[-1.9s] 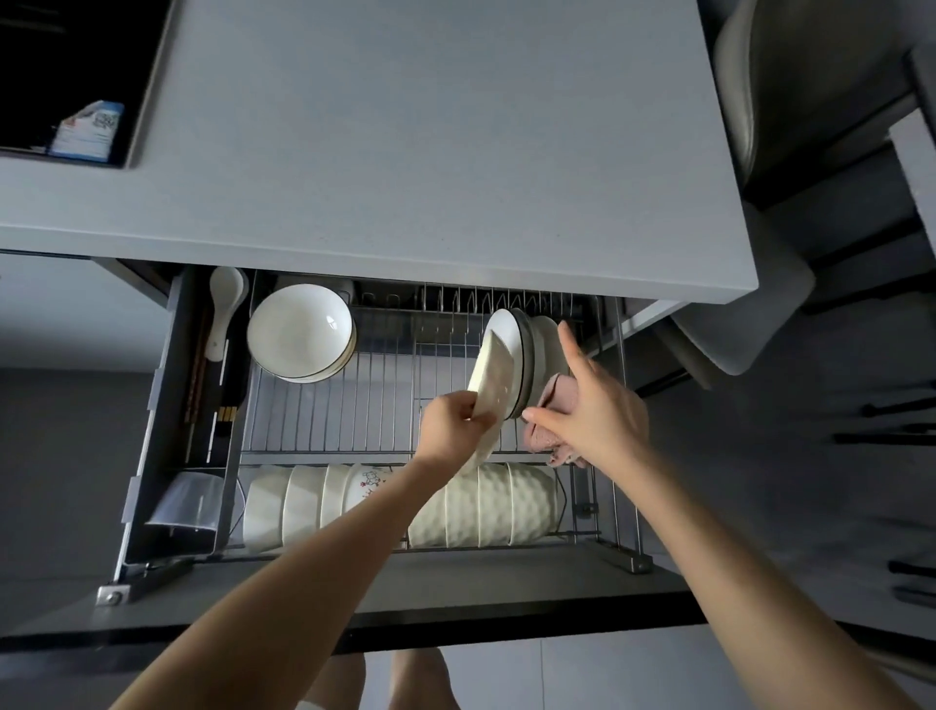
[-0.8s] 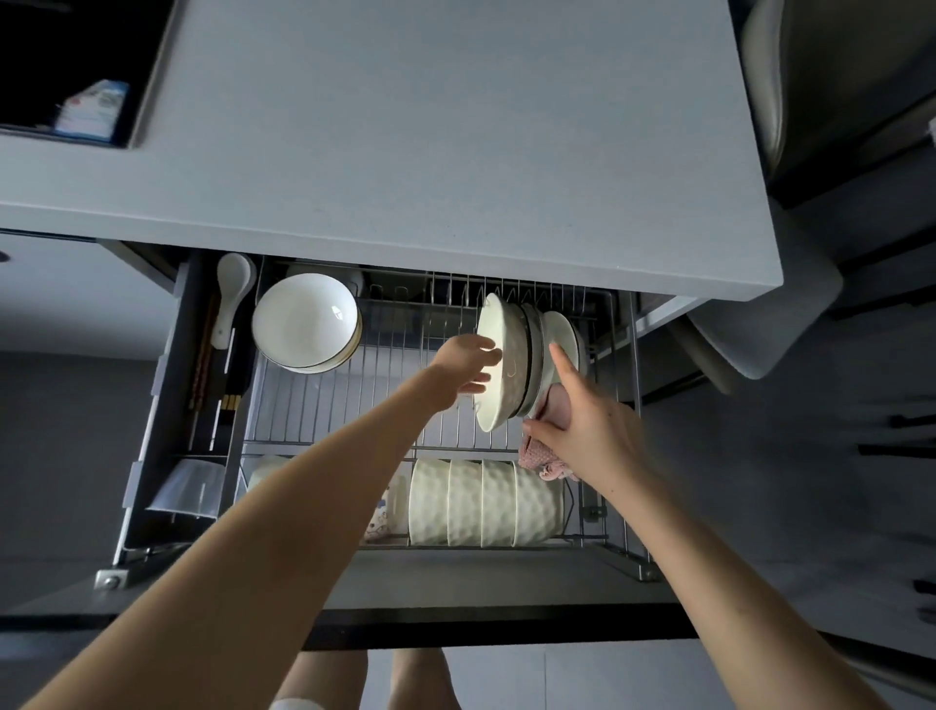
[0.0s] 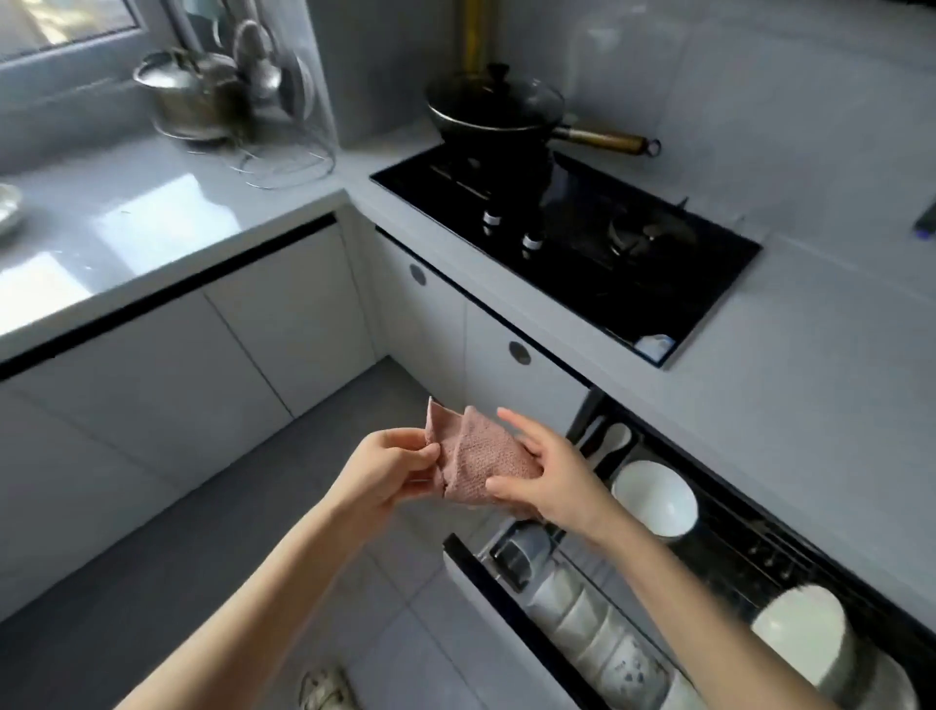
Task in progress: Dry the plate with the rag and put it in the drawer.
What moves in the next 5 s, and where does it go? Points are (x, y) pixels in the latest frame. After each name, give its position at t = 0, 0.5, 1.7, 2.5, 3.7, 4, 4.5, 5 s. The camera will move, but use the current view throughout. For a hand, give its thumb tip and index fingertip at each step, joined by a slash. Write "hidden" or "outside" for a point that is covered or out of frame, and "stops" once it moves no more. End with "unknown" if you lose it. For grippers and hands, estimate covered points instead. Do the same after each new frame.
cream plate: (6, 208) (6, 208) (2, 257) outside outside outside outside outside
pink rag: (477, 457) outside outside outside outside outside outside outside
left hand: (441, 458)/(453, 454) outside outside outside outside outside outside outside
right hand: (487, 488)/(495, 411) outside (3, 172)/outside outside outside outside outside outside

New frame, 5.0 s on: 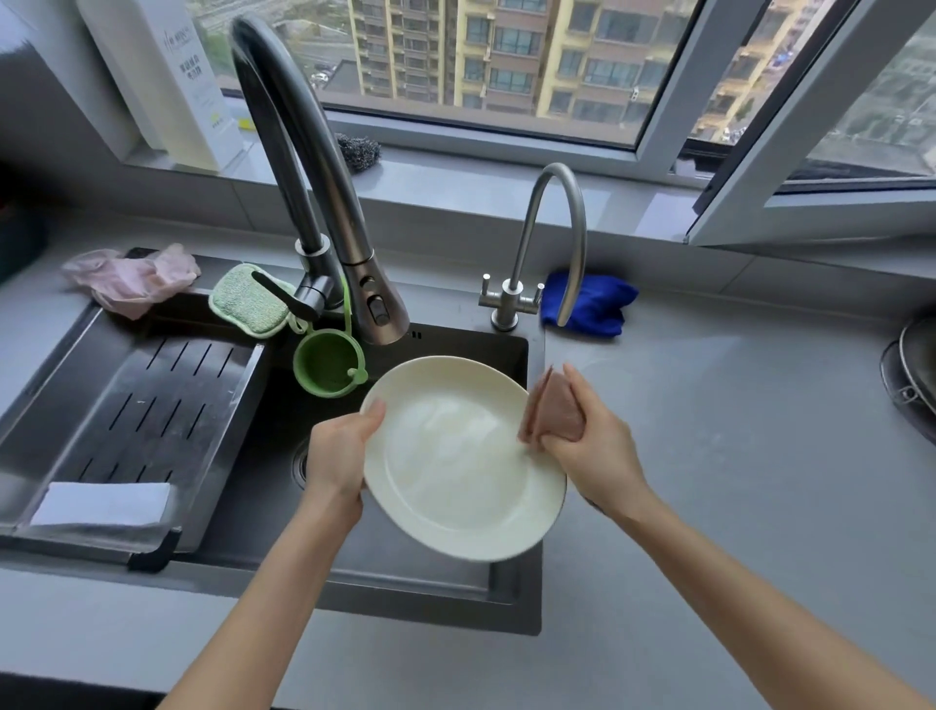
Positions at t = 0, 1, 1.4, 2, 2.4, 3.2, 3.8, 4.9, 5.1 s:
cream plate: (462, 457) (509, 440) (501, 472) (619, 501) (623, 466) (723, 404) (826, 458) outside outside
pink rag: (551, 408) (469, 442) (545, 530) (712, 468) (729, 395) (810, 362) outside hidden outside
left hand: (382, 401)/(399, 421) (444, 369)/(449, 396) (438, 395)/(459, 405) (598, 486)/(573, 474) (619, 441)/(605, 444) (701, 357)/(700, 367) (787, 371)/(790, 369) outside outside
right hand: (547, 431)/(568, 357) (445, 470)/(446, 408) (558, 554)/(529, 540) (686, 519)/(658, 483) (683, 427)/(706, 353) (875, 342)/(817, 309) outside unknown

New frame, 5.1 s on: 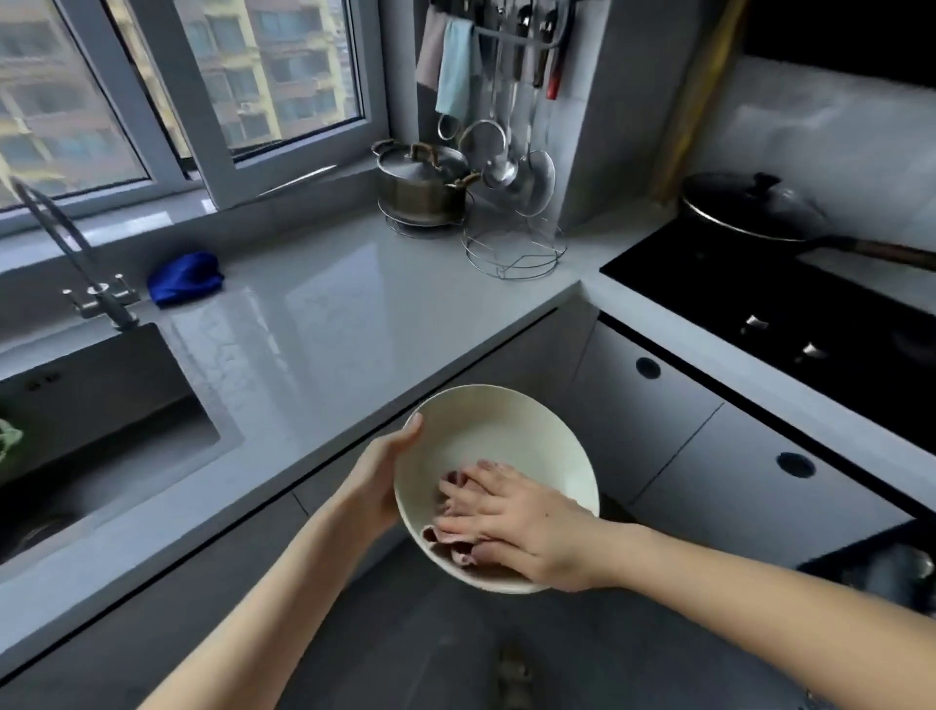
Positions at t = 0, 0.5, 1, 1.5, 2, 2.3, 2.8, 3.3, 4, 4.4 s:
cream plate: (496, 486) (675, 601) outside outside outside outside outside outside outside outside
pink rag: (459, 527) (719, 526) outside outside outside outside outside outside outside outside
left hand: (425, 415)/(461, 433) (585, 494)/(616, 509) outside outside outside outside outside outside outside outside
right hand: (470, 542)/(429, 508) (747, 581)/(742, 501) outside outside outside outside outside outside outside outside

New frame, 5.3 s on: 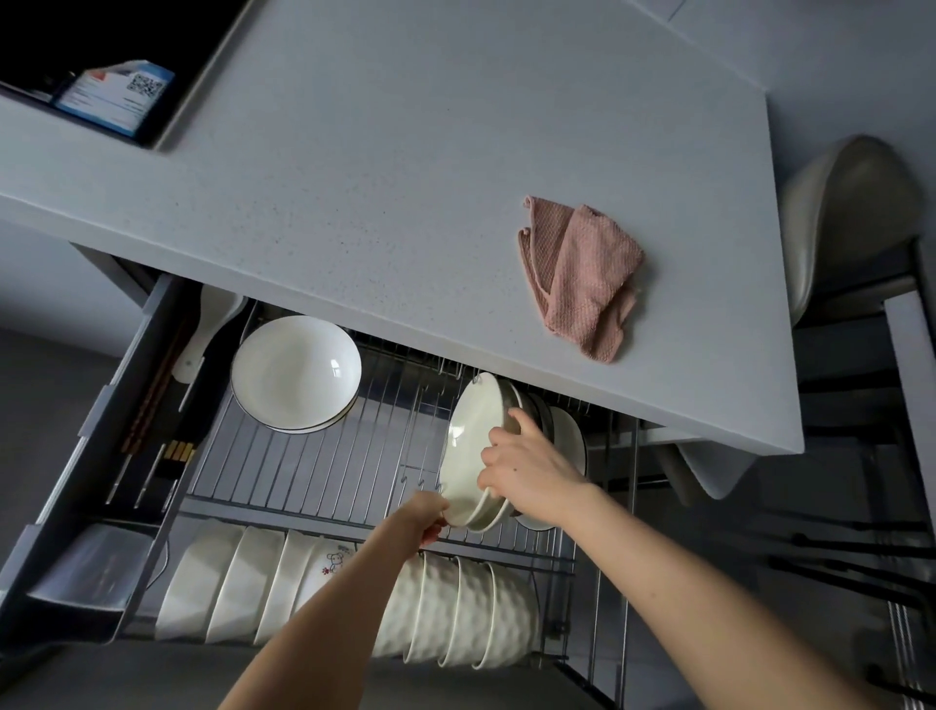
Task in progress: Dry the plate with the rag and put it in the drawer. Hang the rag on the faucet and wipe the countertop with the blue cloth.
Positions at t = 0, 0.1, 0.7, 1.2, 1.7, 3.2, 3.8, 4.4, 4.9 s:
pink rag: (581, 277) (581, 277) (573, 268) (201, 225) outside hidden hidden hidden hidden
left hand: (441, 511)/(448, 515) (442, 506)/(447, 511) (406, 428)/(423, 431) (15, 246)/(55, 119) unknown
right hand: (511, 493)/(508, 500) (512, 491)/(502, 494) (552, 327)/(587, 283) (220, 167)/(218, 186) unknown

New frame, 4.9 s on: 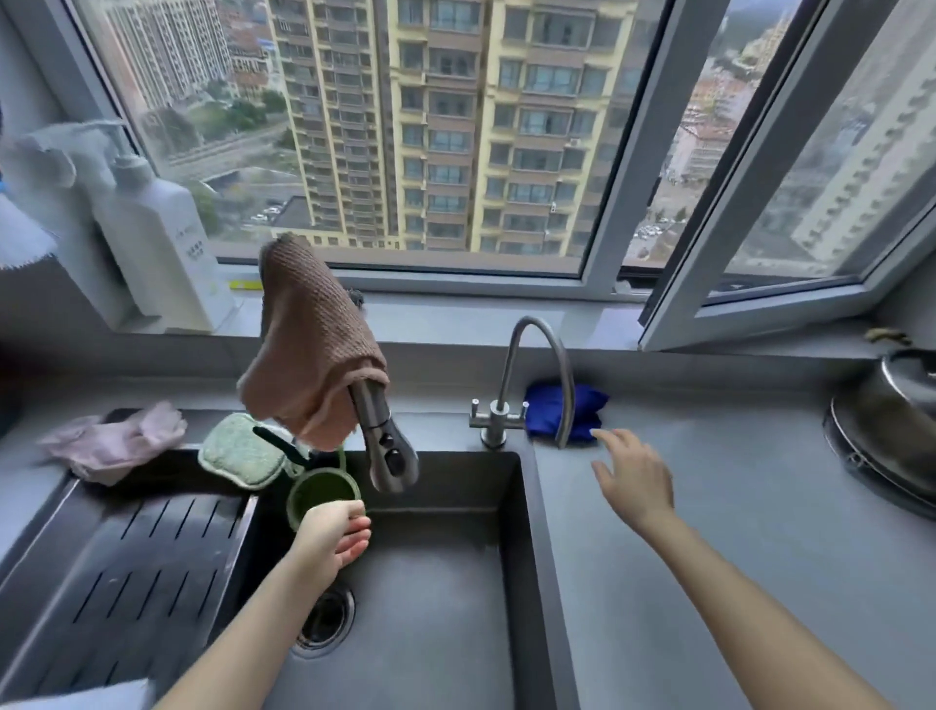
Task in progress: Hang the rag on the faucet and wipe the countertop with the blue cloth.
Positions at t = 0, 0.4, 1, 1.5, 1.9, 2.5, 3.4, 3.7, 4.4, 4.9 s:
blue cloth: (565, 411) (566, 411) (847, 542) (686, 552) (580, 582) (677, 655) (819, 555) (580, 507) (700, 453) (573, 549)
left hand: (361, 509)/(367, 514) (416, 530)/(420, 531) (478, 501)/(478, 502) (501, 562)/(501, 563) (448, 592)/(452, 591) (464, 615)/(467, 611) (496, 522)/(500, 514) (477, 502)/(474, 488) (462, 490)/(463, 481) (440, 506)/(449, 496)
right hand: (598, 458)/(598, 425) (548, 441)/(545, 396) (856, 523)/(857, 513) (681, 604)/(682, 555) (595, 587)/(583, 538) (671, 703)/(670, 656) (785, 560)/(809, 547) (583, 540)/(571, 508) (680, 468)/(685, 457) (596, 554)/(581, 531)

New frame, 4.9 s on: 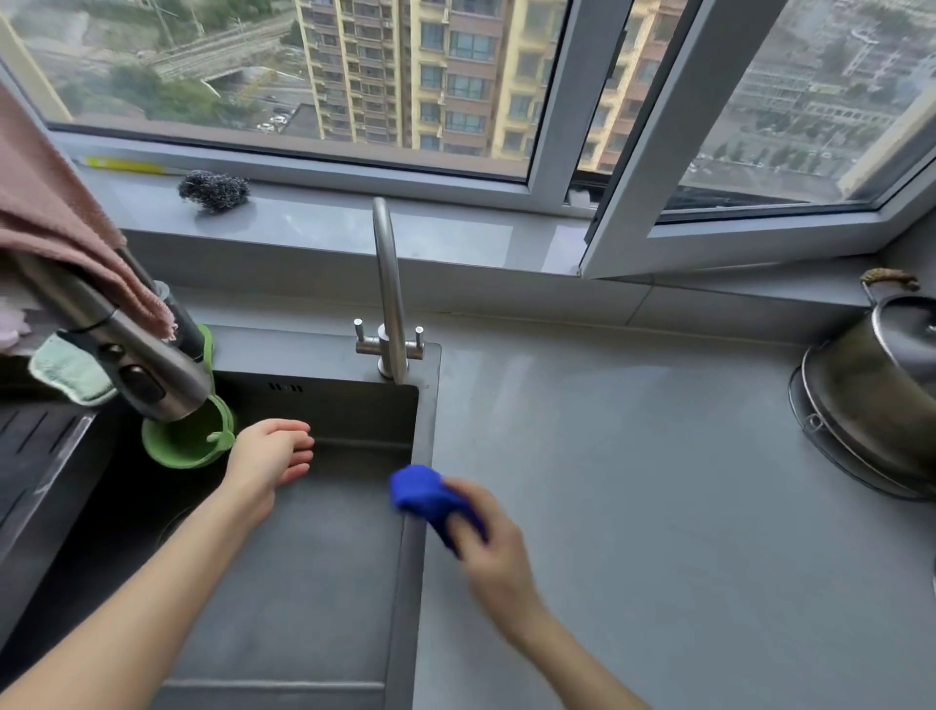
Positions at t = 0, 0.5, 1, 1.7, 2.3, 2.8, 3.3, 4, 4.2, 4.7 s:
blue cloth: (434, 502) (570, 581) outside (623, 494) (571, 370) (474, 531) (517, 640) (738, 492) (548, 405) (506, 367)
left hand: (301, 440)/(310, 429) (350, 484)/(361, 472) (292, 572)/(310, 561) (406, 479)/(420, 480) (356, 408)/(363, 405) (328, 439)/(341, 435) (348, 528)/(361, 520) (437, 453)/(448, 449) (434, 424)/(443, 419) (412, 401)/(424, 394)
right hand: (459, 511)/(444, 483) (556, 609)/(553, 549) outside/(548, 679) (589, 505)/(618, 480) (541, 378)/(560, 361) (504, 559)/(462, 530) (476, 685)/(502, 618) (689, 497)/(714, 482) (548, 441)/(532, 409) (525, 396)/(483, 374)

